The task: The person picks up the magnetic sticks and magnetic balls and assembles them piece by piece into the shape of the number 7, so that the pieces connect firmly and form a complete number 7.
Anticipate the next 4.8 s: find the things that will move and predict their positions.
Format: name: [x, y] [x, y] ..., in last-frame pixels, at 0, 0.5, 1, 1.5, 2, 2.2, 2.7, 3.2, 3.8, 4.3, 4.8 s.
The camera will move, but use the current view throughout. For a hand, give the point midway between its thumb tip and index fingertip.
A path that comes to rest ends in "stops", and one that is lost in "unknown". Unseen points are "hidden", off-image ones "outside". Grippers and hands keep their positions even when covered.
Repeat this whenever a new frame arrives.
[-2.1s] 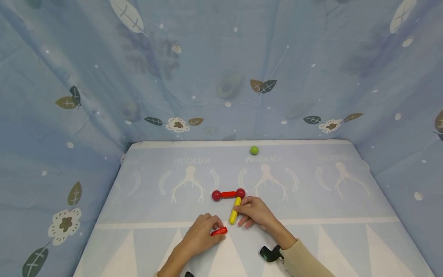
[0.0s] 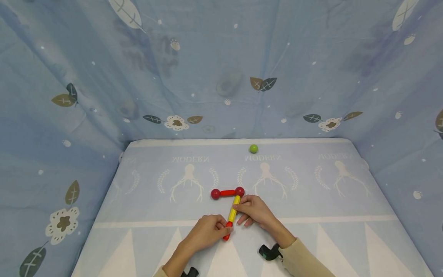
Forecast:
green magnetic ball: [253, 148] [253, 148] [253, 148] [253, 148] [253, 148] [253, 148] [253, 148] [254, 148] [252, 150] [232, 171] [220, 201]

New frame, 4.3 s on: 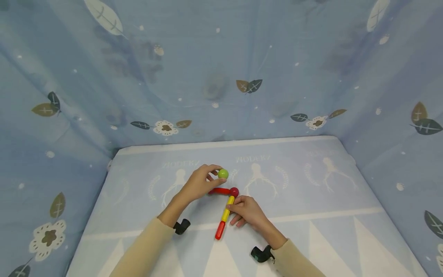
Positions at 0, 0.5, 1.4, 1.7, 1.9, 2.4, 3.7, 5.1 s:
green magnetic ball: [223, 174] [212, 204] [209, 243] [210, 245] [211, 246] [214, 244] [214, 245] [220, 237]
left hand: [223, 176] [211, 206] [208, 248] [209, 251] [211, 251] [213, 249] [210, 188] [209, 186]

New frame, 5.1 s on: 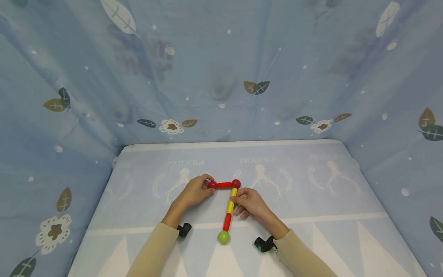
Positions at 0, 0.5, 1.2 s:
red magnetic stick: [227, 222] [231, 206] [232, 201]
green magnetic ball: [224, 237] [229, 220] [231, 214]
red and yellow magnetic stick-and-ball assembly: [234, 193] [235, 180] [235, 176]
left hand: [213, 186] [214, 175] [215, 171]
right hand: [231, 199] [233, 185] [233, 180]

